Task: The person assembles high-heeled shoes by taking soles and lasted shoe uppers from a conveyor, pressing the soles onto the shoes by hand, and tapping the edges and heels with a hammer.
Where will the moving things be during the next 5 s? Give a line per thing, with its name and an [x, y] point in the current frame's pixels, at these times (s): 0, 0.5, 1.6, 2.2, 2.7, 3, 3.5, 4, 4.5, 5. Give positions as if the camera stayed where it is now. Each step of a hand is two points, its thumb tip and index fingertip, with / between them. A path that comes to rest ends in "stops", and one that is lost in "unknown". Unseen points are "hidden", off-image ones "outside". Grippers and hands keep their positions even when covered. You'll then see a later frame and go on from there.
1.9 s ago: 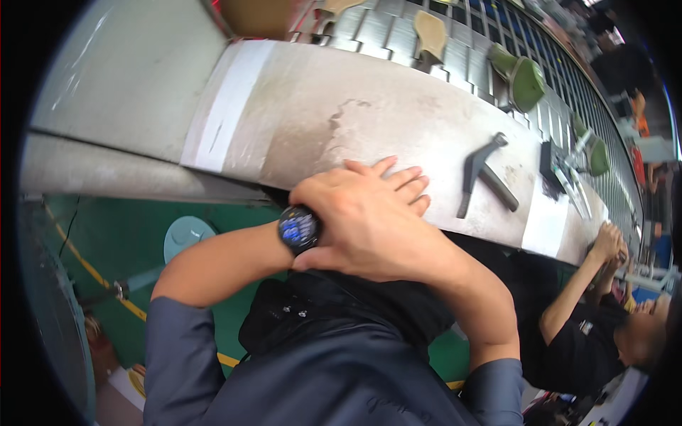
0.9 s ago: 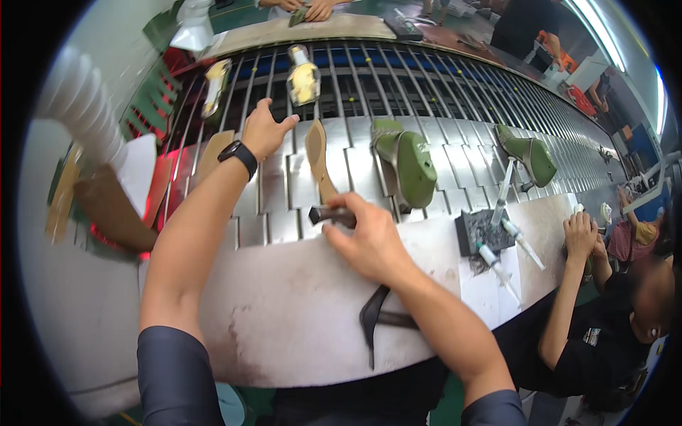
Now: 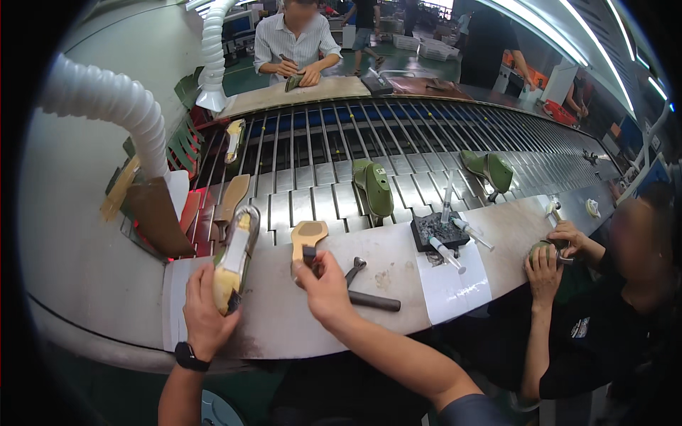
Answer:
tan sole with metallic high heel: [307, 245] [318, 275] [353, 369] [250, 378] [227, 375] [227, 380] [236, 389] [237, 409] [245, 370] [257, 354]
shoe upper on green last: [234, 261] [207, 323] [216, 336] [195, 351] [209, 344] [209, 345] [245, 363] [242, 374] [240, 348] [232, 341]
left hand: [237, 305]/[212, 261] [180, 321]/[168, 301] [193, 300]/[203, 254] [163, 376]/[236, 304] [219, 404]/[236, 310] [209, 380]/[237, 316] [236, 406]/[240, 338] [240, 424]/[240, 365] [217, 378]/[248, 312] [169, 279]/[249, 272]
right hand: [295, 261]/[302, 259] [326, 293]/[335, 283] [355, 371]/[347, 366] [261, 386]/[259, 387] [256, 386]/[248, 383] [253, 385]/[247, 384] [262, 400]/[260, 398] [266, 421]/[260, 407] [273, 393]/[269, 349] [274, 350]/[270, 324]

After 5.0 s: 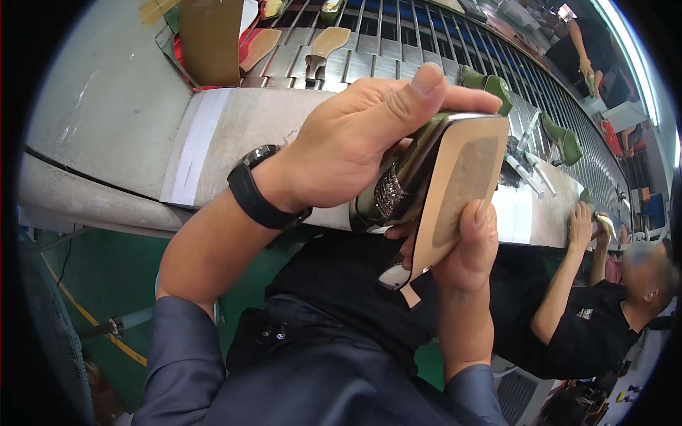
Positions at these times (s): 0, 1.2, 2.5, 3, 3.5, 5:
tan sole with metallic high heel: [453, 202] [404, 211] [240, 193] [320, 142] [399, 174] [345, 186]
shoe upper on green last: [403, 181] [370, 173] [279, 161] [282, 125] [385, 146] [331, 181]
left hand: [431, 55]/[481, 105] [377, 219]/[418, 118] [261, 144]/[244, 115] [385, 7]/[380, 38] [281, 83]/[334, 107] [331, 100]/[380, 137]
right hand: [482, 199]/[421, 175] [406, 241]/[381, 206] [278, 218]/[304, 225] [315, 183]/[328, 196] [510, 149]/[486, 129] [377, 163]/[343, 177]

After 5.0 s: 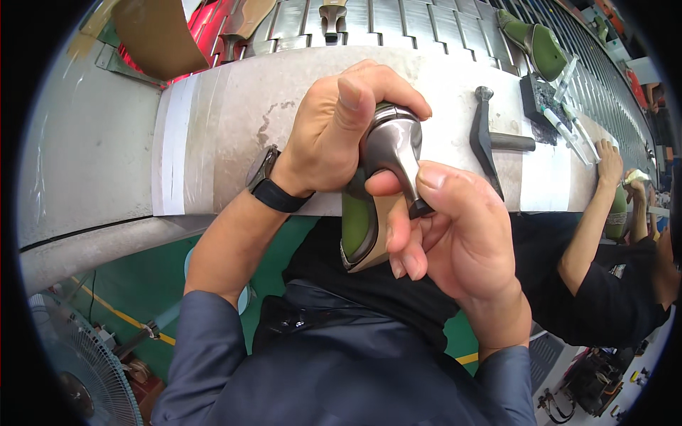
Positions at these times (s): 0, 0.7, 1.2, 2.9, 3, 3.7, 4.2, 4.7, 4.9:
tan sole with metallic high heel: [386, 202] [413, 187] [424, 186] [365, 185] [363, 186] [362, 200] [387, 177] [414, 147] [410, 149]
shoe upper on green last: [364, 197] [377, 182] [385, 177] [366, 153] [366, 153] [360, 158] [361, 147] [395, 134] [396, 129]
black cobbler's hammer: [488, 140] [488, 140] [488, 140] [488, 140] [488, 140] [488, 140] [488, 140] [485, 153] [495, 181]
left hand: [351, 86]/[418, 113] [444, 67]/[431, 82] [451, 61]/[426, 86] [353, 218]/[342, 144] [353, 220]/[343, 147] [359, 224]/[349, 165] [381, 223]/[356, 158] [422, 154]/[416, 70] [423, 151]/[427, 72]
right hand: [427, 166]/[380, 185] [431, 104]/[432, 143] [419, 110]/[446, 113] [397, 177]/[399, 113] [395, 177]/[397, 116] [380, 195]/[377, 133] [386, 166]/[391, 106] [499, 157]/[483, 127] [478, 162]/[478, 137]

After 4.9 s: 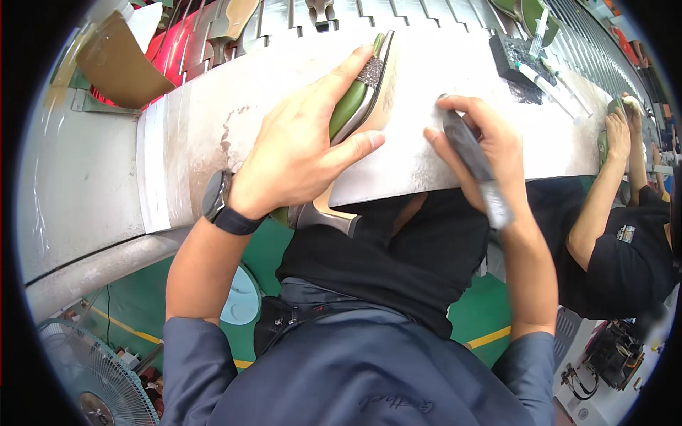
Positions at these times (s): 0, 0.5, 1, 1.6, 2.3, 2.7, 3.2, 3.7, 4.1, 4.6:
tan sole with metallic high heel: [362, 133] [377, 128] [380, 133] [372, 139] [356, 154] [350, 148] [348, 213] [364, 218] [369, 212] [384, 217]
shoe upper on green last: [343, 115] [355, 125] [366, 119] [359, 118] [341, 128] [332, 133] [327, 221] [335, 228] [335, 216] [344, 221]
black cobbler's hammer: [469, 154] [468, 106] [469, 38] [437, 159] [382, 220] [409, 201] [414, 257] [415, 247] [416, 253] [420, 281]
left hand: [378, 133]/[368, 48] [367, 141]/[379, 54] [368, 148]/[370, 48] [369, 148]/[367, 46] [350, 113]/[351, 79] [383, 117]/[356, 64] [365, 252]/[314, 160] [365, 240]/[364, 153] [370, 229]/[380, 155] [386, 231]/[386, 160]
right hand: [451, 137]/[446, 110] [448, 102]/[429, 84] [440, 36]/[425, 35] [397, 165]/[404, 120] [354, 213]/[356, 174] [362, 190]/[358, 161] [401, 257]/[391, 228] [415, 257]/[405, 218] [406, 278]/[403, 229] [388, 293]/[402, 254]

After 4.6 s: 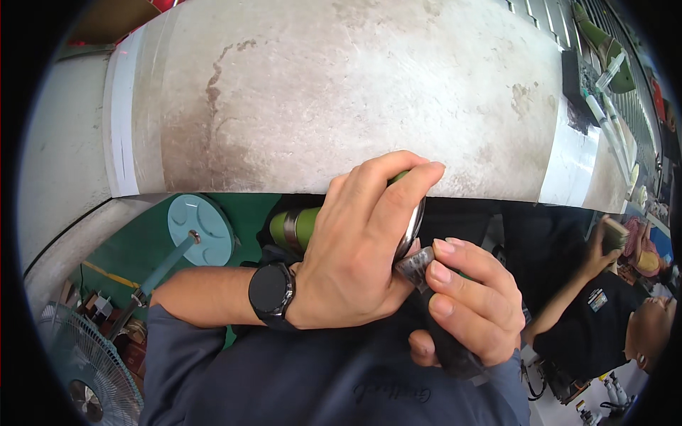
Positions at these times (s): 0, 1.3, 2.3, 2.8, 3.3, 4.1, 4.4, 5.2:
tan sole with metallic high heel: [413, 229] [333, 233] [369, 227] [368, 223] [370, 225] [368, 227] [352, 224] [353, 254]
shoe upper on green last: [362, 224] [293, 225] [338, 221] [332, 217] [331, 213] [328, 216] [325, 214] [320, 250]
black cobbler's hammer: [448, 325] [509, 134] stops
clear glue syringe: [608, 73] [608, 73] [497, 283] [451, 329] [413, 349] [402, 349] [463, 344] [631, 144]
left hand: [407, 239]/[438, 164] [343, 255]/[332, 136] [383, 269]/[348, 169] [377, 267]/[354, 192] [386, 264]/[363, 208] [384, 263]/[363, 209] [364, 251]/[341, 200] [358, 274]/[388, 149]
right hand: [408, 327]/[436, 294] [645, 105]/[637, 101] [472, 357]/[517, 309] outside/[446, 369] outside/[413, 391] outside/[412, 381] outside/[468, 376] [605, 244]/[629, 215]

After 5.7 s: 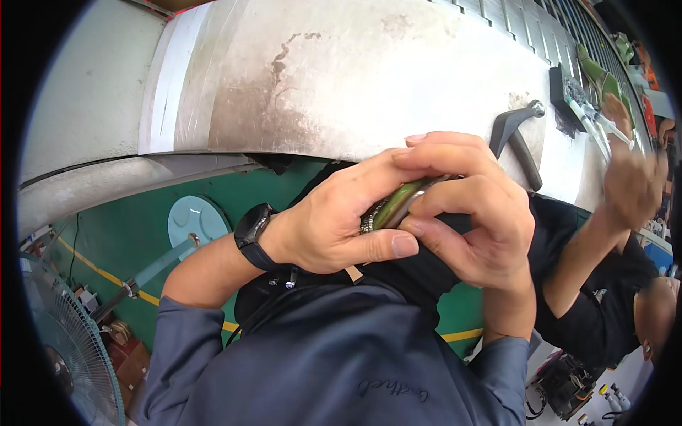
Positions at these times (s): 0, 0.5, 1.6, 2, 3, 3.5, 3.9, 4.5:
tan sole with metallic high heel: [410, 213] [403, 214] [388, 205] [399, 181] [391, 186] [394, 191] [399, 195] [400, 199]
shoe upper on green last: [389, 208] [373, 210] [348, 196] [373, 171] [355, 187] stops
black cobbler's hammer: [509, 132] [509, 132] [509, 132] [510, 132] [448, 219] [460, 225] [478, 221] [483, 178]
left hand: [413, 243]/[434, 166] [394, 245]/[416, 165] [356, 203]/[379, 159] [398, 188]/[408, 114] [378, 193]/[409, 119] [392, 204]/[412, 125] [403, 197]/[413, 130] [385, 203]/[408, 127]
right hand: [407, 218]/[426, 195] [403, 218]/[422, 139] [370, 221]/[393, 140] [504, 138]/[522, 113] [467, 228]/[438, 185] [449, 234]/[436, 189] [441, 236]/[436, 188] [457, 187]/[443, 151]

